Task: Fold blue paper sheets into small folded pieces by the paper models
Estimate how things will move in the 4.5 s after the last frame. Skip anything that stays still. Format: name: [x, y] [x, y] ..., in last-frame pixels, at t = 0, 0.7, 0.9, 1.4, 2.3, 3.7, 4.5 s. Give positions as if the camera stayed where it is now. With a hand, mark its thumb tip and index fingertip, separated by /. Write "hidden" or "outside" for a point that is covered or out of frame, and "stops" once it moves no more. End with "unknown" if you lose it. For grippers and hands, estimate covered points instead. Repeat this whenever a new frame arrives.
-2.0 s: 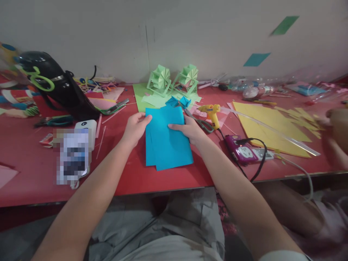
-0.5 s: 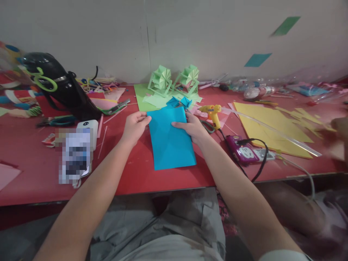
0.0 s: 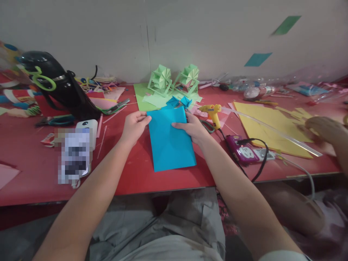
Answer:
blue paper sheet: [171, 139] [171, 139] [169, 139] [167, 139] [166, 140] [164, 138] [162, 134]
left hand: [154, 117]/[150, 116] [153, 116]/[149, 116] [152, 118]/[148, 117] [151, 117]/[148, 115] [151, 117]/[148, 116] [148, 115]/[145, 113] [144, 113]/[142, 111]
right hand: [171, 124]/[174, 113] [171, 124]/[174, 113] [172, 123]/[174, 114] [177, 113]/[179, 117] [180, 110]/[182, 113] [178, 110]/[183, 121] [177, 110]/[183, 122]

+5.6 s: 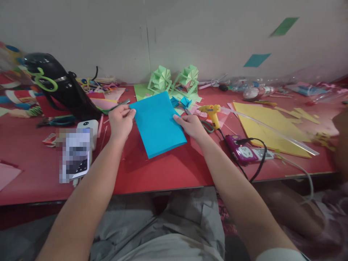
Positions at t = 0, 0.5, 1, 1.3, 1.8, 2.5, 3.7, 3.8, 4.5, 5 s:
blue paper sheet: [158, 125] [154, 123] [149, 119] [149, 116] [153, 115] [158, 145] [148, 143] [147, 146] [154, 145] [167, 134]
left hand: [137, 110]/[134, 109] [133, 109]/[131, 109] [127, 108]/[125, 108] [126, 107]/[124, 108] [129, 111]/[126, 108] [161, 125]/[164, 120] [156, 124]/[158, 126] [159, 124]/[162, 125] [152, 125]/[153, 127] [142, 124]/[140, 125]
right hand: [173, 115]/[185, 126] [173, 119]/[179, 126] [170, 120]/[177, 128] [173, 119]/[183, 126] [179, 115]/[181, 120] [171, 125]/[175, 129] [167, 123]/[167, 127] [165, 126]/[165, 130] [171, 120]/[169, 124] [184, 110]/[183, 114]

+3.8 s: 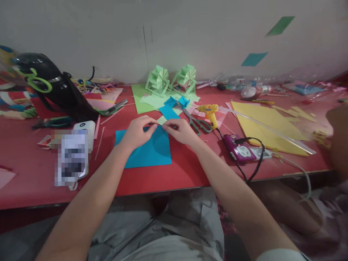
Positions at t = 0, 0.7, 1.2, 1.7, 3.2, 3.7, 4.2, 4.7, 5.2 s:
blue paper sheet: [145, 146] [151, 146] [164, 135] [166, 130] [162, 154] [167, 161] [156, 150] [151, 143] [153, 138]
left hand: [157, 125]/[159, 126] [149, 126]/[150, 127] [139, 124]/[138, 126] [137, 125]/[136, 127] [153, 124]/[155, 123] [162, 132]/[164, 130] [145, 123]/[147, 125] [137, 121]/[138, 123] [135, 119]/[137, 121]
right hand: [162, 126]/[162, 131] [168, 120]/[166, 124] [181, 110]/[180, 114] [188, 107]/[186, 110] [167, 132]/[166, 134] [165, 134]/[164, 136] [169, 133]/[169, 136] [174, 128]/[174, 131] [170, 120]/[170, 114]

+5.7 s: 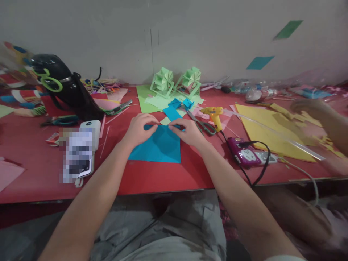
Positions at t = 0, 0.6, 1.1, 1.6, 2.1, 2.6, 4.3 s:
blue paper sheet: [156, 144] [160, 140] [164, 136] [169, 118] [164, 115] [157, 132] [162, 139]
left hand: [157, 126]/[159, 124] [154, 123]/[155, 124] [143, 121]/[143, 122] [137, 110]/[139, 115] [147, 107]/[149, 110] [137, 98]/[149, 108] [156, 127]/[157, 120]
right hand: [169, 126]/[167, 128] [173, 123]/[170, 125] [179, 119]/[176, 120] [194, 107]/[192, 108] [190, 114]/[192, 112] [169, 126]/[158, 123] unknown

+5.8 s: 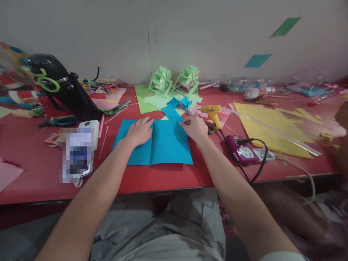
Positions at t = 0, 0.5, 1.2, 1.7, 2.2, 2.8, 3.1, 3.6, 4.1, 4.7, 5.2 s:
blue paper sheet: [152, 142] [152, 142] [150, 136] [151, 136] [152, 134] [154, 130] [154, 131] [154, 130] [155, 127] [155, 126] [169, 122]
right hand: [180, 123]/[183, 125] [181, 125]/[183, 128] [179, 120]/[184, 127] [181, 125]/[184, 130] [177, 120]/[190, 127] [181, 122]/[185, 128] [181, 123]/[185, 129] stops

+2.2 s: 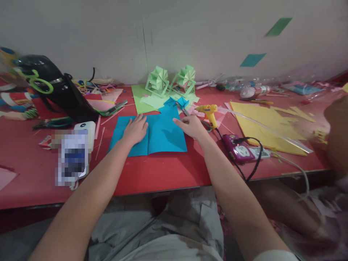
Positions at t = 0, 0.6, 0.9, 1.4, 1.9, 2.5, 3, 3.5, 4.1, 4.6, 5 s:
blue paper sheet: [149, 134] [151, 131] [151, 131] [151, 131] [152, 127] [152, 127] [166, 122] [168, 123] [170, 124] [169, 114] [162, 117]
right hand: [174, 120]/[187, 127] [178, 122]/[182, 128] [178, 123]/[182, 129] [177, 122]/[185, 128] [178, 122]/[184, 130] [180, 125]/[185, 131] [175, 122]/[185, 129] [178, 126]/[187, 131] [180, 127]/[189, 131] [181, 116]/[182, 114] [175, 120]/[173, 120]

